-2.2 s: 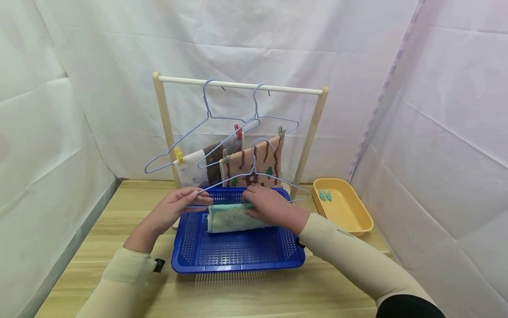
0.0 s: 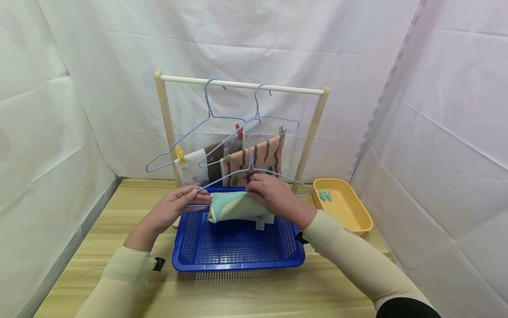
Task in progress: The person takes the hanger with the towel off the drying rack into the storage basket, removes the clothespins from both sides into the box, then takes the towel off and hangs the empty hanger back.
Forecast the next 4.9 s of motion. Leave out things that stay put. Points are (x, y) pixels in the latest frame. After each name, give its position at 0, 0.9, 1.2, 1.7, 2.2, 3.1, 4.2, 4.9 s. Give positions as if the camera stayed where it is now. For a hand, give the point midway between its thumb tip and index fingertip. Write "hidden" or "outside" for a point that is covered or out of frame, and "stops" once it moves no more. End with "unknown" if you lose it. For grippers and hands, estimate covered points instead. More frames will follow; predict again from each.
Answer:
light green towel: (240, 208) (246, 208) (248, 206) (251, 200) (253, 194) (257, 191) (248, 217) (246, 230)
right hand: (245, 196) (249, 185) (251, 181) (255, 172) (259, 161) (263, 153) (248, 184) (248, 205)

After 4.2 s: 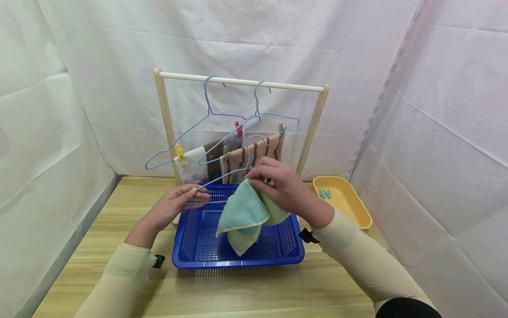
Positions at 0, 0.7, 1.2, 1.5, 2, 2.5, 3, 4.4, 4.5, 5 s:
light green towel: (248, 215) (246, 228) (244, 232) (243, 232) (243, 232) (243, 233) (243, 233) (248, 233) stops
blue wire hanger: (248, 169) (248, 169) (249, 168) (248, 169) (249, 169) (249, 168) (250, 166) (244, 159) (244, 158) (247, 149)
right hand: (248, 182) (248, 203) (254, 227) (257, 239) (260, 249) (257, 251) (257, 249) (295, 213) stops

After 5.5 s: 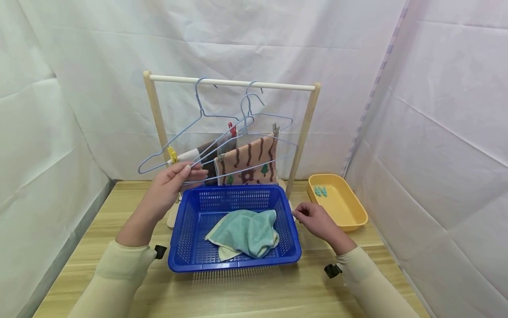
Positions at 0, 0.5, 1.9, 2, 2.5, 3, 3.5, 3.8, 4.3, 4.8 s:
blue wire hanger: (245, 136) (253, 117) (290, 112) (290, 114) (290, 119) stops
left hand: (195, 167) (204, 148) (243, 138) (245, 140) (247, 145) (247, 149) (247, 151) (245, 151) (208, 138) (204, 146)

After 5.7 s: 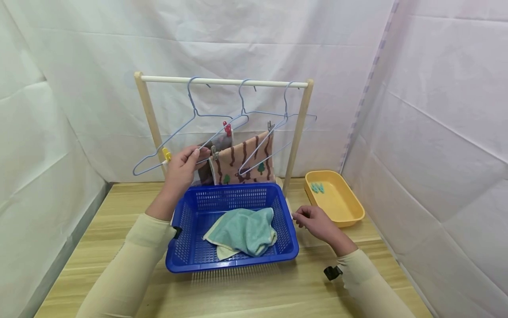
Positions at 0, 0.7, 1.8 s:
blue wire hanger: (243, 114) (244, 114) (221, 103)
pink towel with brown pattern: (243, 163) (242, 165) (232, 160)
gray clothespin: (214, 152) (213, 153) (193, 152)
left hand: (202, 150) (200, 148) (174, 147)

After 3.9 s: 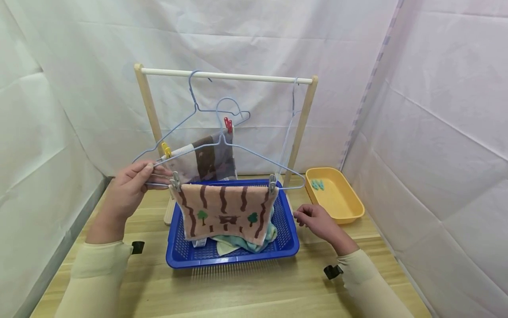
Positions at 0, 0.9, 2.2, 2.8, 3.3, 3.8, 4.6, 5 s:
blue wire hanger: (222, 145) (235, 156) (240, 163) (241, 165) stops
gray clothespin: (272, 183) (277, 186) (279, 192) (279, 193) (279, 196) (281, 193) (284, 188) (290, 185)
gray clothespin: (176, 180) (192, 187) (198, 194) stops
left hand: (158, 170) (175, 178) (182, 185) stops
right hand: (296, 217) (295, 212) (280, 193) (278, 195) (278, 196) (283, 191) (284, 189) (289, 186)

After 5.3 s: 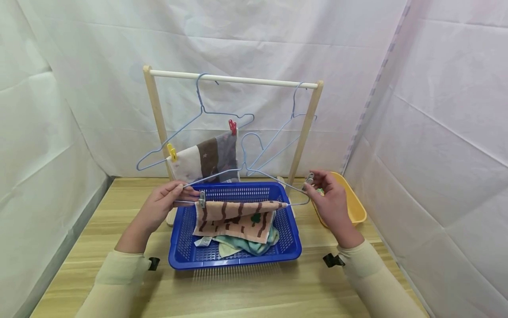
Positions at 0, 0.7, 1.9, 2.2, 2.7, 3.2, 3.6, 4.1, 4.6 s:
gray clothespin: (310, 180) (332, 167) (329, 171) hidden hidden hidden hidden hidden (328, 189)
right hand: (307, 179) (330, 163) (332, 173) (333, 183) (332, 189) (332, 190) (331, 192) (332, 192) (326, 180)

